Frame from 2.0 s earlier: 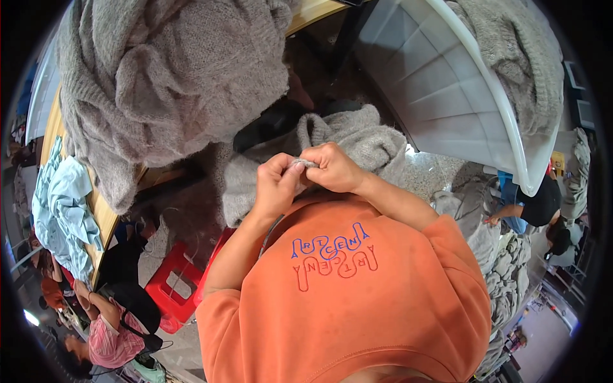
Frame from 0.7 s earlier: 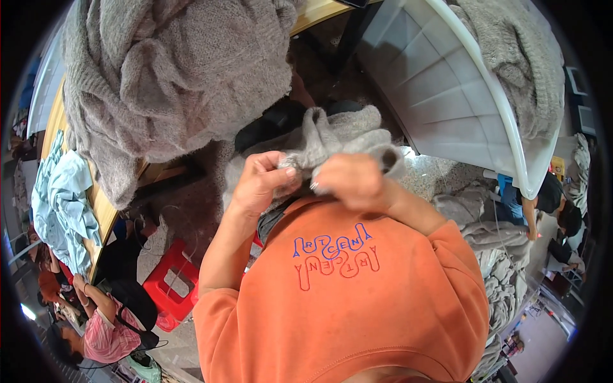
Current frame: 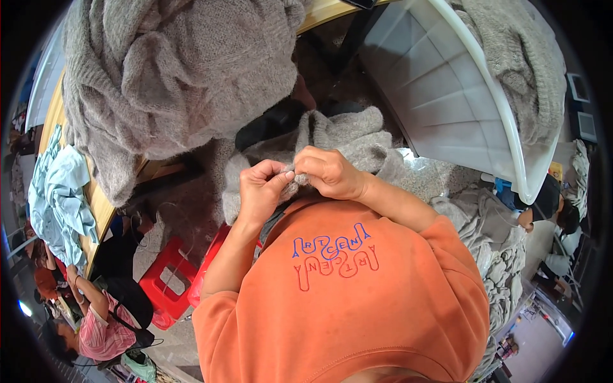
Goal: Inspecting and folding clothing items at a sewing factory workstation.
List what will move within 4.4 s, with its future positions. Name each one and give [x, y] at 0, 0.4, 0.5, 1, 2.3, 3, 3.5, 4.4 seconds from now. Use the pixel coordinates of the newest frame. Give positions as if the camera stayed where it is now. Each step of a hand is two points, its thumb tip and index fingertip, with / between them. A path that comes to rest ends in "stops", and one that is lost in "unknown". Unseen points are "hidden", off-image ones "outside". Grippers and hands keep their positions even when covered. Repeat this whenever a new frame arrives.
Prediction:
left hand: [292, 174]/[292, 173] [296, 180]/[294, 175] [294, 180]/[293, 173] [286, 176]/[287, 173] [287, 175]/[285, 175] [273, 159]/[273, 167] [296, 168]/[297, 174] [289, 172]/[288, 174]
right hand: [307, 173]/[301, 172] [308, 175]/[302, 173] [306, 176]/[298, 172] [305, 176]/[304, 172] [296, 174]/[298, 178] [353, 153]/[338, 140] [310, 180]/[309, 178] [303, 177]/[304, 174]

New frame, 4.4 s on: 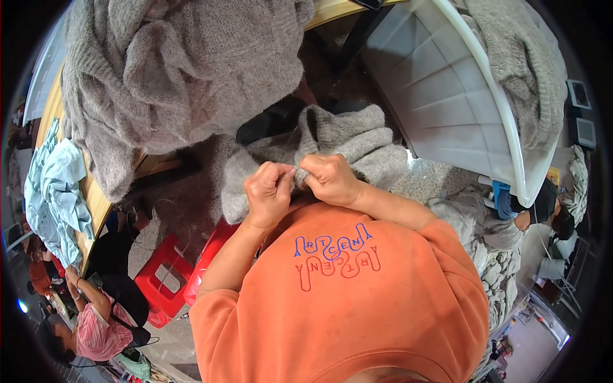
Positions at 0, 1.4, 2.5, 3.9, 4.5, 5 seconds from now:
grey knit sweater: [316, 144] [328, 130] [322, 143] [312, 140] [311, 141] [316, 133]
left hand: [292, 170]/[291, 171] [287, 168]/[288, 173] [300, 168]/[300, 168] [292, 169]/[291, 171] [292, 165]/[287, 168] [290, 155]/[287, 159]
right hand: [306, 175]/[307, 171] [310, 171]/[307, 164] [315, 179]/[312, 174] [306, 175]/[300, 172] [308, 169]/[312, 169] [308, 163]/[307, 157]

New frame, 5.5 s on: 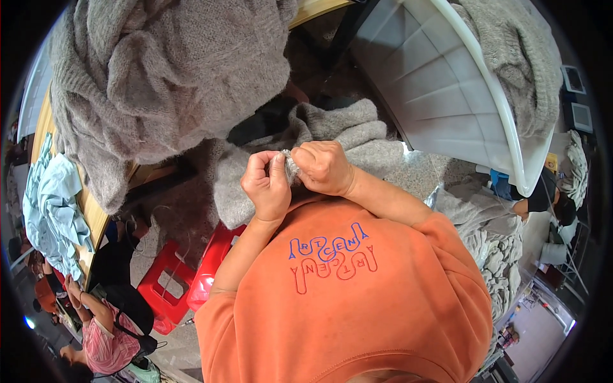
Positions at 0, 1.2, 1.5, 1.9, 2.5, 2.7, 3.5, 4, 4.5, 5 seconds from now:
grey knit sweater: [308, 134] [322, 138] [324, 131] [295, 148] [318, 81] hidden [518, 57] stops
grey knit sweater: hidden hidden hidden hidden hidden hidden outside [145, 53] [298, 169] [327, 159]
left hand: [279, 155]/[278, 159] [288, 161]/[287, 165] [291, 165]/[288, 164] [256, 198]/[236, 170] [372, 52]/[355, 26] unknown
right hand: [300, 167]/[300, 159] [302, 165]/[308, 165] [302, 160]/[303, 153] [347, 157]/[351, 135] [388, 133]/[387, 121] [391, 151]/[387, 146] [358, 159]/[356, 155] [360, 138]/[324, 135] [467, 159]/[455, 146] [450, 134]/[444, 124]

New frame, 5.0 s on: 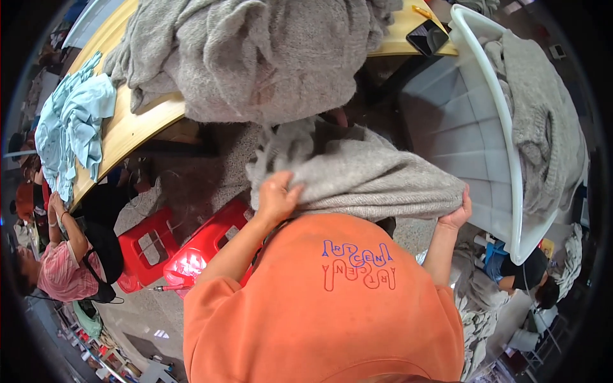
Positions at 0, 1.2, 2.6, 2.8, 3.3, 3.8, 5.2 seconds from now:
grey knit sweater: [354, 177] [410, 280] [400, 148] [367, 161] [351, 158] stops
left hand: [297, 189]/[290, 181] [97, 104]/[108, 83] [260, 120]/[286, 112] [303, 148]/[320, 155] [332, 181]/[331, 177] [333, 180]/[336, 174] [331, 186]/[335, 184]
right hand: [464, 189]/[462, 179] [519, 224]/[518, 210] [509, 201]/[516, 192] [403, 227]/[397, 221] [345, 184]/[345, 176] [353, 183]/[350, 160] [352, 192]/[350, 185]

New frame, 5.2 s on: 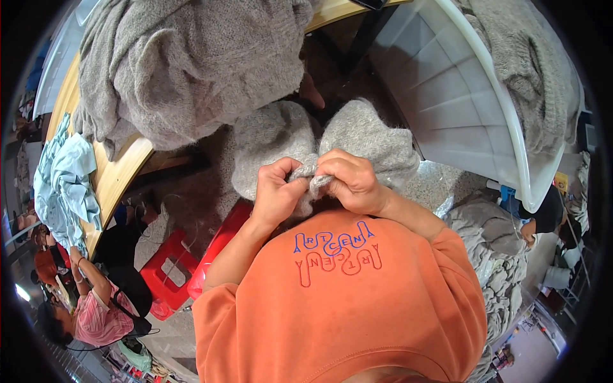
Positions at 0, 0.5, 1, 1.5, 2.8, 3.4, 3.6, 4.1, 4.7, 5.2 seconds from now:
grey knit sweater: [321, 148] [320, 147] [322, 145] [317, 147] [317, 146] [321, 144] [320, 144] [327, 147] [321, 146] [317, 130]
left hand: [305, 180]/[308, 177] [313, 179]/[318, 178] [308, 177]/[311, 171] [302, 178]/[305, 173] [303, 178]/[303, 176] [310, 183]/[311, 182] [288, 169]/[290, 174] [261, 162]/[264, 155] [314, 172]/[312, 181] [305, 159]/[303, 155]
right hand: [325, 182]/[319, 177] [330, 174]/[325, 168] [325, 176]/[319, 173] [320, 177]/[313, 171] [346, 142]/[339, 128] [310, 175]/[307, 171] [320, 162]/[324, 150] [370, 165]/[363, 157] [330, 188]/[326, 184] [315, 156]/[314, 154]

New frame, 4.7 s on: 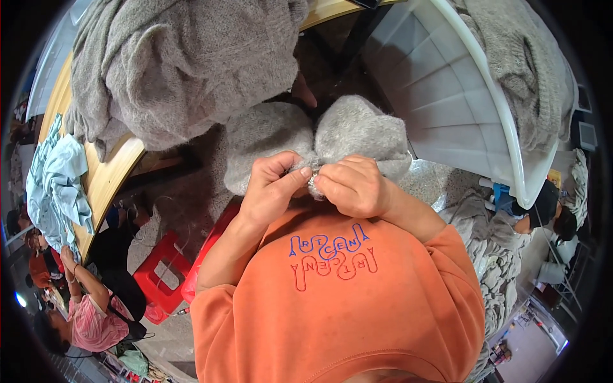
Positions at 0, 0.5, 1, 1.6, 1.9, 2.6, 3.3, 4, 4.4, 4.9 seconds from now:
grey knit sweater: [316, 144] [312, 128] [305, 142] [296, 142] [299, 142] [300, 139] [297, 134] [309, 140] [310, 140] [303, 141]
left hand: [309, 171]/[307, 179] [299, 157]/[298, 153] [289, 162]/[290, 160] [295, 154]/[294, 152] [295, 151]/[292, 156] [297, 149]/[293, 152] [292, 149]/[292, 152] [307, 168]/[308, 163] [296, 168]/[298, 168] [277, 166]/[279, 158]
right hand: [326, 187]/[322, 182] [310, 154]/[309, 153] [300, 162]/[291, 160] [306, 159]/[298, 155] [307, 155]/[302, 155] [309, 157]/[303, 155] [303, 142]/[295, 138] [321, 166]/[316, 165] [313, 163]/[309, 151] [330, 145]/[315, 132]

